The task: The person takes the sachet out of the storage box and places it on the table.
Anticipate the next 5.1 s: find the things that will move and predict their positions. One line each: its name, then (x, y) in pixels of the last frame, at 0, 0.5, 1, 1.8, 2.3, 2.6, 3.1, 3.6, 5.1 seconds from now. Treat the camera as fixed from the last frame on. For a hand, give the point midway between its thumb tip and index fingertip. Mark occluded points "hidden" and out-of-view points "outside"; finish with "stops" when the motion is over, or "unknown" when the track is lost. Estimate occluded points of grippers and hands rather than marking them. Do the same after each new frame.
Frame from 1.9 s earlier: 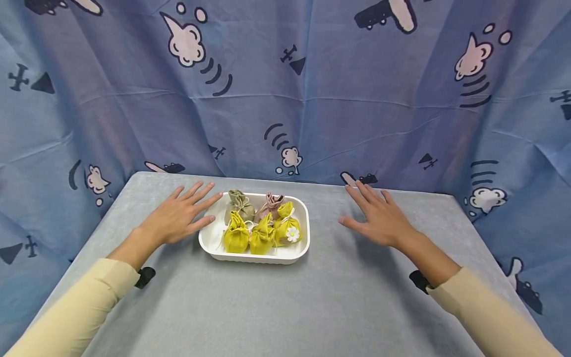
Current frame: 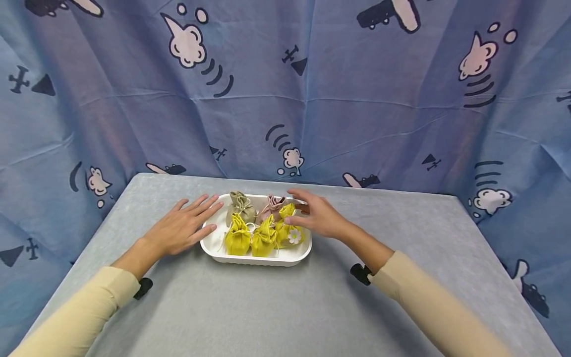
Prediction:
yellow sachet with white flower: (287, 230) (287, 230) (286, 230) (286, 231) (290, 230) (292, 227) (295, 220) (302, 211) (347, 218)
right hand: (295, 205) (293, 205) (292, 204) (296, 212) (299, 215) (302, 211) (305, 204) (310, 194) (358, 201)

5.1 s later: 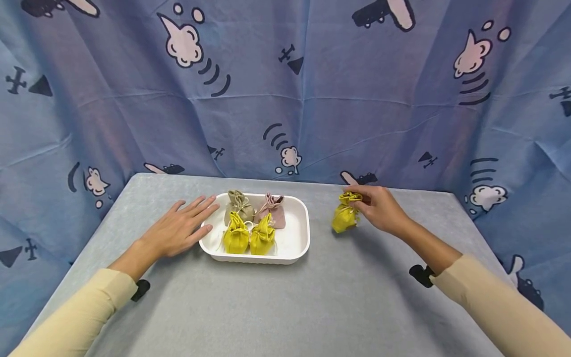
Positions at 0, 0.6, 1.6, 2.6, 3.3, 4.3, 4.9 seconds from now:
right hand: (356, 199) (360, 204) (333, 204) (281, 221) (272, 227) (267, 224) (262, 227)

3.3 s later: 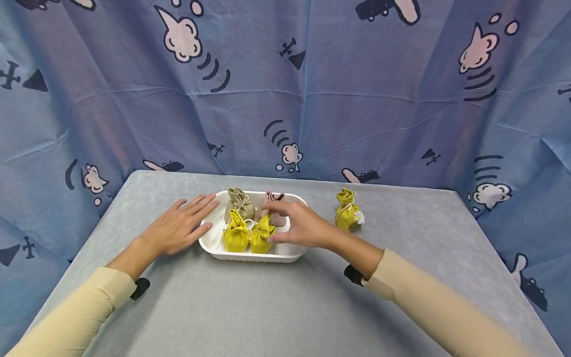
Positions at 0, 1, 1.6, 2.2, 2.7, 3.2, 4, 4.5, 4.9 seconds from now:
yellow drawstring sachet: (261, 237) (261, 237) (258, 236) (256, 238) (258, 239) (263, 239) (270, 230) (284, 213) (301, 205)
right hand: (272, 225) (268, 223) (262, 226) (261, 232) (264, 239) (267, 230) (276, 214) (293, 195) (311, 187)

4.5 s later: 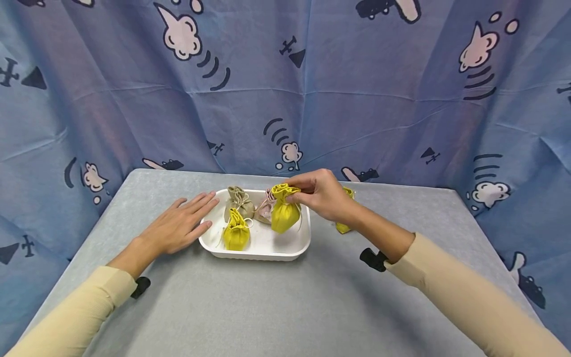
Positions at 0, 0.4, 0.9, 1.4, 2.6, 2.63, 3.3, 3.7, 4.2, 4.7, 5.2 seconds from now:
yellow drawstring sachet: (285, 211) (301, 204) (326, 195) (325, 200) (315, 212) stops
right hand: (293, 194) (311, 186) (336, 177) (336, 183) (332, 192) (332, 192) (308, 192) (294, 193) (286, 193) (280, 195) (275, 196)

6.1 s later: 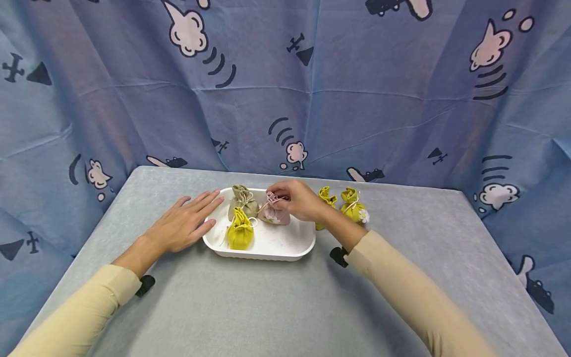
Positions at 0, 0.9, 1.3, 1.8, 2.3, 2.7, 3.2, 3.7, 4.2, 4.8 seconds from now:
pink drawstring sachet: (274, 210) (277, 216) (281, 215) (288, 210) (292, 204) (303, 207) (326, 211) (338, 219) (340, 232) (336, 238)
right hand: (280, 199) (283, 202) (284, 201) (293, 193) (298, 187) (312, 190) (336, 193) (349, 203) (351, 215) (346, 223)

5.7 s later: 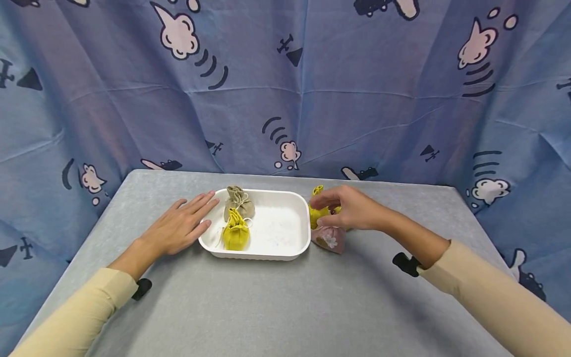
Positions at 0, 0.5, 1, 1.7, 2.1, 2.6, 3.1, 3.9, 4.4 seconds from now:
right hand: (323, 214) (299, 214) (280, 216) (252, 219) (244, 220) (239, 221) (239, 224) (241, 225) (243, 220)

